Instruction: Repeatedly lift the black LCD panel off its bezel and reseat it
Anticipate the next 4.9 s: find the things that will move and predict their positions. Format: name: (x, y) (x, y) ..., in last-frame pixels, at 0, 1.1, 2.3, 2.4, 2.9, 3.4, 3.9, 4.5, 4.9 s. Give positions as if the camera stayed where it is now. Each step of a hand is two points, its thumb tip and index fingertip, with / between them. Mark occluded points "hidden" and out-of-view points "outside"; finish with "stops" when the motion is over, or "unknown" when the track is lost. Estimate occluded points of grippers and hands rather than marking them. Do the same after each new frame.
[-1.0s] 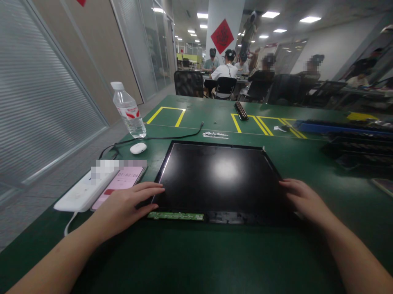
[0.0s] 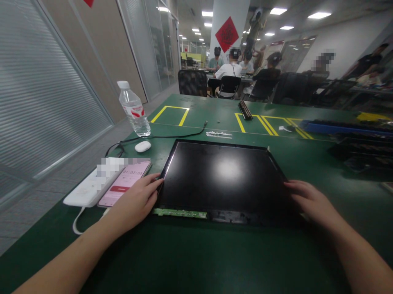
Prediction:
black LCD panel: (223, 174) (223, 174) (220, 174) (219, 174) (219, 175) (220, 174) (220, 175) (223, 171) (238, 175)
left hand: (159, 190)/(165, 180) (156, 191)/(168, 180) (157, 181)/(162, 167) (158, 183)/(161, 168) (169, 186)/(163, 169) (167, 185)/(167, 170) (165, 187)/(165, 170) (165, 188)/(163, 163) (156, 186)/(154, 161)
right hand: (292, 193)/(282, 186) (292, 193)/(283, 186) (292, 192)/(283, 186) (292, 192)/(282, 186) (289, 192)/(279, 186) (288, 191)/(280, 186) (288, 190)/(280, 186) (292, 179)/(283, 179) (331, 173)/(293, 175)

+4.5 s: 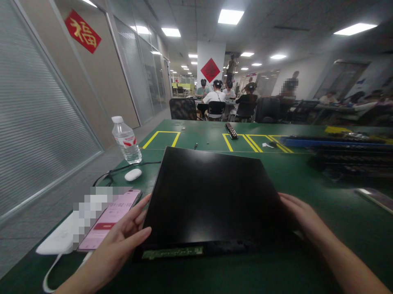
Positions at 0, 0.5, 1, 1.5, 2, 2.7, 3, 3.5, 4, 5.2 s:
black LCD panel: (214, 194) (228, 197) (267, 183) hidden hidden (305, 183) (305, 182) (308, 184) (296, 174) (240, 203)
left hand: (155, 221)/(154, 192) (146, 220)/(145, 191) (131, 205)/(144, 190) (175, 261)/(184, 230) (172, 255)/(179, 222) (169, 258)/(176, 218) (170, 258)/(177, 218) (158, 229)/(159, 198) (150, 214)/(153, 197) (135, 225)/(159, 206)
right hand: (280, 195)/(273, 195) (309, 187)/(280, 191) (320, 200)/(323, 198) unknown

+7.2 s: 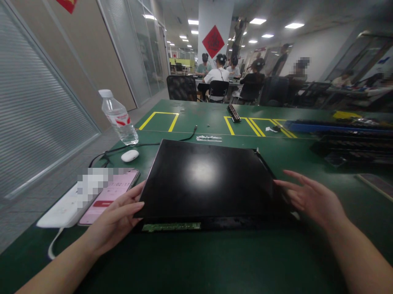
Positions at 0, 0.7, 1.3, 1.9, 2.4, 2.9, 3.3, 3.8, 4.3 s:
right hand: (297, 175)/(283, 172) (281, 181)/(277, 179) (276, 185)/(276, 182) (275, 187)/(276, 183) (275, 188)/(275, 184) (276, 188)/(275, 183) (276, 188)/(275, 184) (276, 186)/(276, 183) (287, 177)/(277, 180)

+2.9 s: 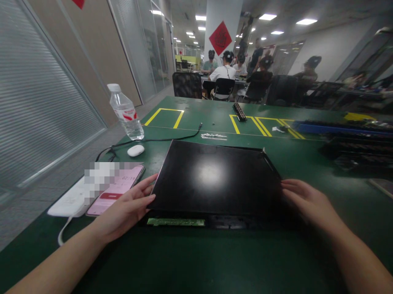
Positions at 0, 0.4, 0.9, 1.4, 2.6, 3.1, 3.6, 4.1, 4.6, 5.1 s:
left hand: (160, 194)/(162, 172) (159, 193)/(161, 173) (159, 194)/(163, 173) (157, 194)/(161, 176) (164, 190)/(167, 180) (161, 205)/(167, 186) (158, 212)/(166, 193) (156, 211)/(166, 199) (158, 209)/(166, 196) (155, 197)/(161, 187)
right hand: (282, 190)/(281, 185) (282, 189)/(281, 186) (282, 188)/(281, 185) (295, 179)/(284, 182) (293, 178)/(284, 184) (289, 180)/(283, 185) (288, 181)/(282, 185) stops

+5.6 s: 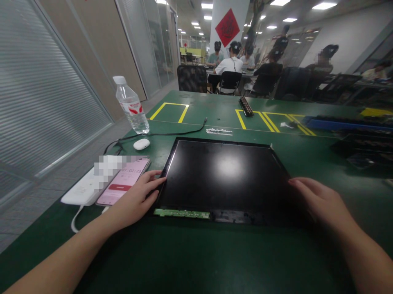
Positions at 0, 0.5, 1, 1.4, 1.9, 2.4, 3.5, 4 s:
left hand: (159, 189)/(170, 180) (161, 189)/(168, 180) (160, 189)/(166, 178) (160, 189)/(168, 177) (160, 190)/(170, 177) (164, 181)/(163, 167) (165, 188)/(167, 166) (164, 188)/(164, 161)
right hand: (293, 180)/(289, 183) (295, 182)/(292, 183) (293, 186)/(289, 182) (290, 188)/(287, 184) (289, 187)/(286, 184) (290, 185)/(289, 180) (289, 185)/(286, 179) (292, 179)/(289, 177)

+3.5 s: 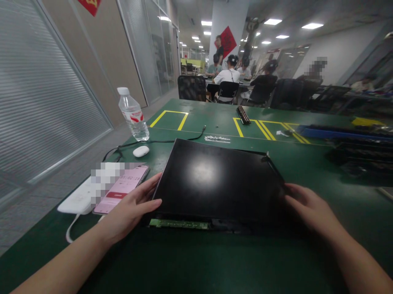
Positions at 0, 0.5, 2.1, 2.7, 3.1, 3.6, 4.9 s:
black LCD panel: (221, 178) (224, 176) (327, 173) (327, 175) (328, 176) (324, 175) (323, 174)
left hand: (163, 196)/(166, 173) (163, 196)/(163, 169) (169, 234)/(184, 212) (171, 231)/(174, 221) stops
right hand: (286, 194)/(283, 186) (288, 187)/(286, 185) (379, 195)/(378, 180) unknown

